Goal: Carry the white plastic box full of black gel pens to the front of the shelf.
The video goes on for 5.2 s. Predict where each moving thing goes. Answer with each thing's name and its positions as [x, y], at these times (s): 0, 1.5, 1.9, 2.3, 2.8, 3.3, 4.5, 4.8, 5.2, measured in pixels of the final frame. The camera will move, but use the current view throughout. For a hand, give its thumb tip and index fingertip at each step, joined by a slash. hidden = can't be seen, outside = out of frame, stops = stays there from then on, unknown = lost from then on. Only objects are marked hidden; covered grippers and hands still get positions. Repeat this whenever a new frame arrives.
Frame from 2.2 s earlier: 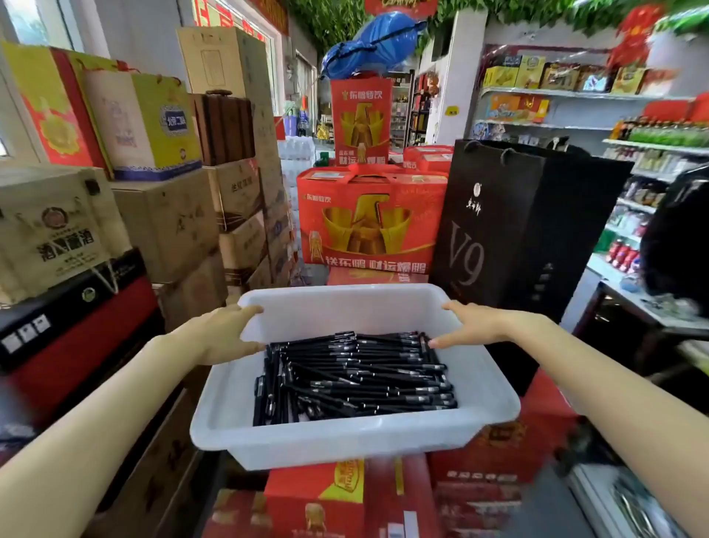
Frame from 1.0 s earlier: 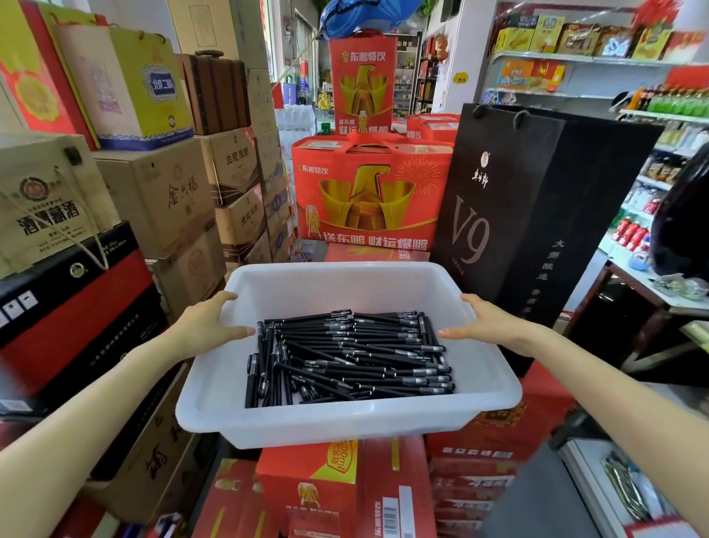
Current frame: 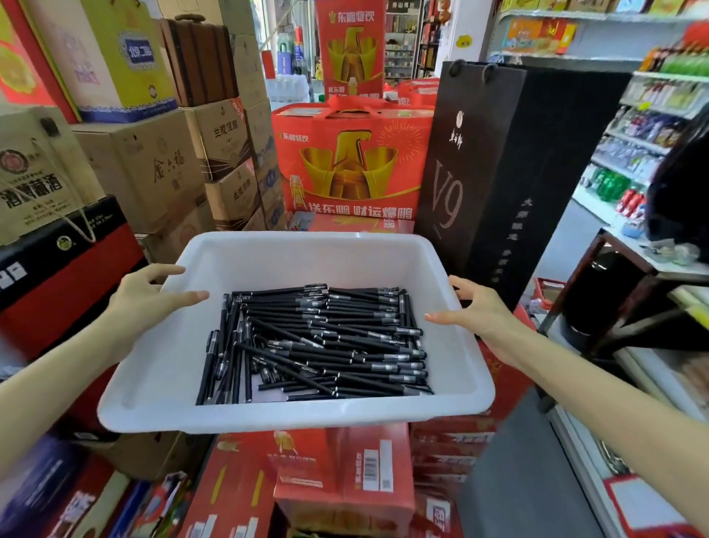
white plastic box of black pens: [308, 333] outside hidden hidden hidden hidden hidden hidden hidden
left hand: [209, 290]/[188, 270] outside outside unknown

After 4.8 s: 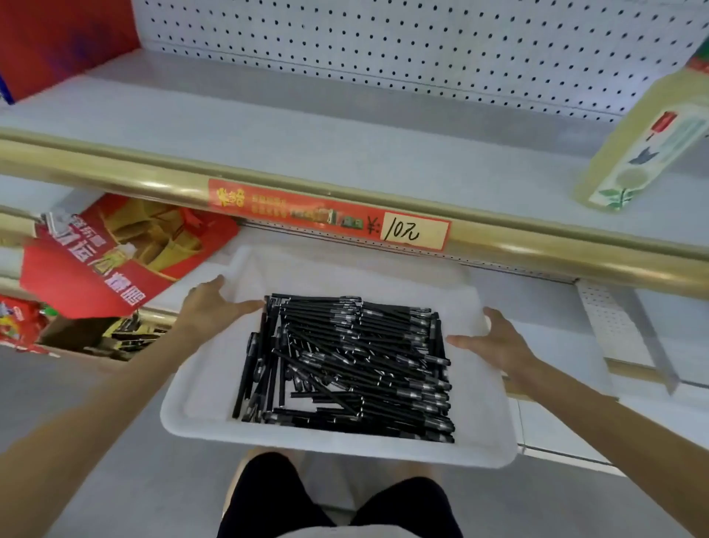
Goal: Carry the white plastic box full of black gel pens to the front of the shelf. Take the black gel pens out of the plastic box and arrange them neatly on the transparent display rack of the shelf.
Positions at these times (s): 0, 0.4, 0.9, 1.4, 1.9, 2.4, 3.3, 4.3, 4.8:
white plastic box of black pens: [346, 355] [346, 337] [352, 326] [352, 344] [337, 401] [341, 447] stops
left hand: [264, 300]/[220, 275] [281, 290]/[248, 259] [297, 285]/[278, 267] [282, 307]/[256, 276] [270, 364]/[254, 321] [275, 425]/[264, 375] [283, 429]/[272, 381] [321, 431]/[318, 384] [337, 413]/[339, 371]
right hand: [446, 337]/[481, 307] [436, 326]/[467, 306] [438, 317]/[454, 310] [433, 336]/[457, 314] [430, 409]/[458, 371] [425, 460]/[442, 418] [413, 454]/[427, 417] [372, 446]/[376, 429] [372, 440]/[378, 436]

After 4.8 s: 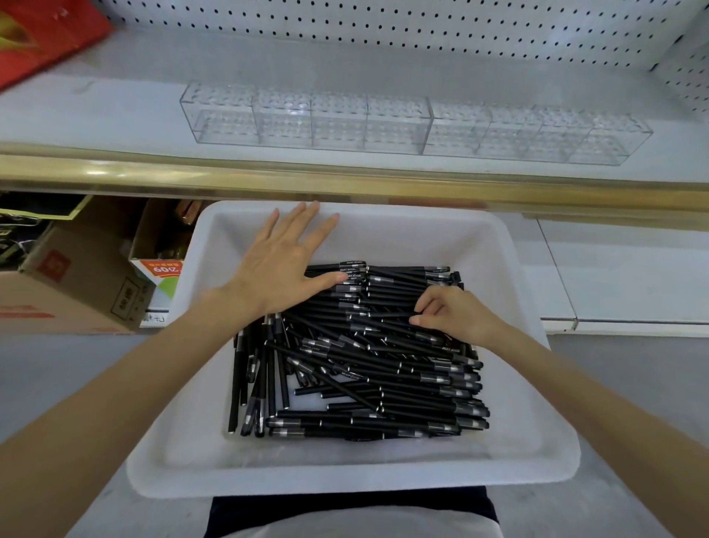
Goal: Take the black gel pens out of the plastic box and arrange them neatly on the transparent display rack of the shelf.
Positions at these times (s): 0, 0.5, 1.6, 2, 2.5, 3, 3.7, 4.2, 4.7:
black gel pen: hidden [412, 328] [319, 154] [208, 19] outside [197, 58] [193, 54] stops
left hand: [345, 274]/[334, 212] [346, 268]/[336, 210] [276, 200]/[274, 193] [207, 94]/[197, 86] [199, 108]/[178, 65] [199, 110]/[176, 65] [200, 110]/[178, 67] [201, 135]/[190, 86] [259, 294]/[247, 247]
right hand: [408, 321]/[416, 315] [403, 337]/[413, 333] [337, 143]/[339, 143] [196, 9]/[196, 14] [187, 2]/outside [188, 65]/[197, 44] [184, 58]/[195, 43] [262, 83]/[258, 58] [328, 334]/[330, 318]

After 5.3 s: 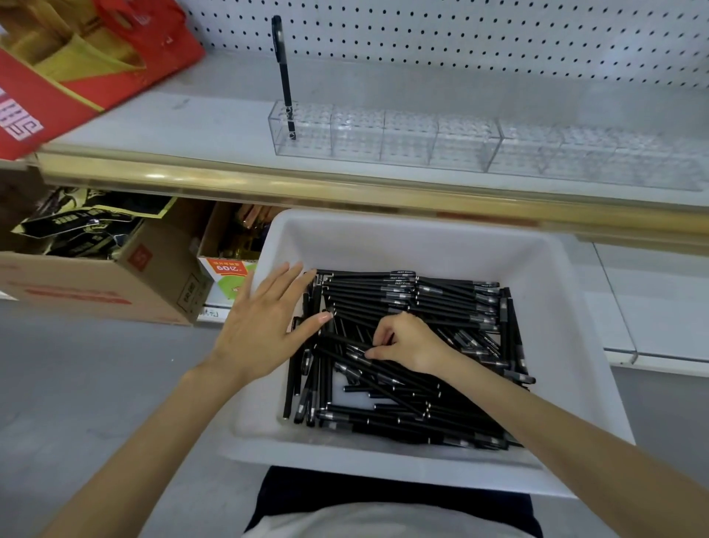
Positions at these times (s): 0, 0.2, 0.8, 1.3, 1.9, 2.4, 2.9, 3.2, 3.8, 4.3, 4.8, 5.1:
black gel pen: hidden [366, 336] [385, 217] [368, 64] [307, 40] [297, 77] [298, 74] [297, 80] stops
left hand: [326, 311]/[313, 269] [330, 306]/[326, 275] [364, 264]/[360, 255] [300, 141]/[266, 116] [304, 134]/[271, 94] [303, 133]/[272, 90] [299, 131]/[271, 88] [302, 178]/[277, 132] [312, 330]/[288, 280] [315, 336]/[292, 284] [417, 337]/[414, 312] [428, 332]/[432, 328]
right hand: [361, 357]/[375, 351] [359, 340]/[369, 335] [385, 208]/[385, 204] [364, 61]/[377, 56] [298, 46]/[310, 35] [286, 82]/[296, 72] [294, 78]/[305, 68] [364, 138]/[366, 119] [440, 369]/[436, 341] [447, 380]/[450, 367] [429, 355]/[431, 358] [419, 349]/[429, 353]

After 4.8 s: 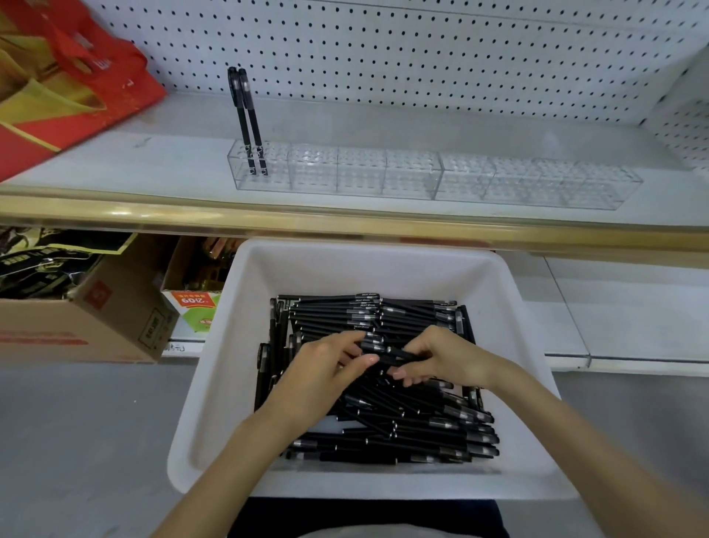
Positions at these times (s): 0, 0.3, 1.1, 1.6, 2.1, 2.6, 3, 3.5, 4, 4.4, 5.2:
black gel pen: [397, 358] [393, 353] [377, 277] [343, 256] [307, 143] [279, 78] [270, 92] [268, 108] [255, 100] stops
black gel pen: [393, 351] [389, 348] [388, 260] [341, 222] [232, 132] [220, 111] [223, 119] [220, 126] [270, 131] [288, 100] [286, 117]
left hand: [375, 356]/[373, 332] [386, 350]/[390, 346] [338, 288]/[346, 289] [342, 257]/[346, 259] [247, 167]/[246, 160] [233, 145]/[232, 133] [235, 152]/[237, 137] [233, 158]/[235, 142] [277, 162]/[282, 148] [255, 135]/[256, 120] [242, 159]/[246, 145]
right hand: [391, 372]/[394, 375] [380, 367]/[390, 370] [395, 264]/[381, 260] [339, 211]/[333, 229] [312, 141]/[304, 129] [278, 86]/[275, 81] [266, 101]/[268, 95] [265, 120]/[276, 109] [281, 117]/[276, 121] [283, 96]/[285, 102] [278, 119]/[285, 123]

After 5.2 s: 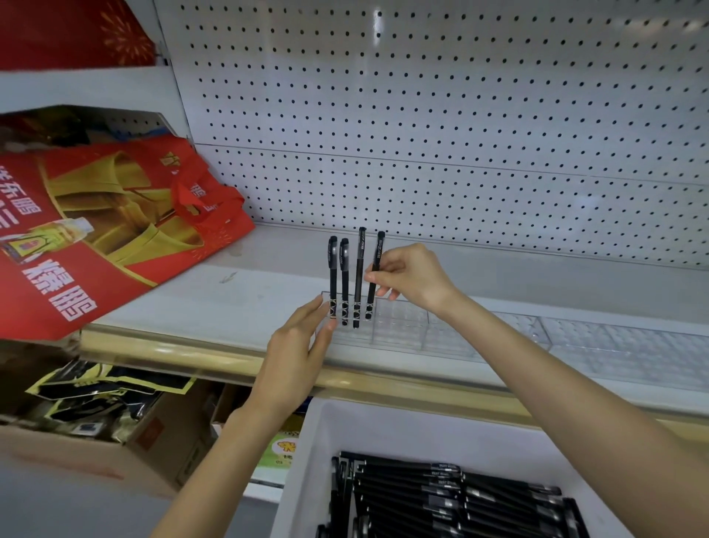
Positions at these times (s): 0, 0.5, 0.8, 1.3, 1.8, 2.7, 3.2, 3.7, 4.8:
right hand: [367, 277]/[372, 279] [366, 289]/[370, 287] [380, 288]/[373, 262] [348, 200]/[339, 219] [361, 221]/[354, 228] [351, 226]/[357, 230] [357, 247]/[355, 248] [358, 235]/[360, 236] [351, 256]/[351, 247]

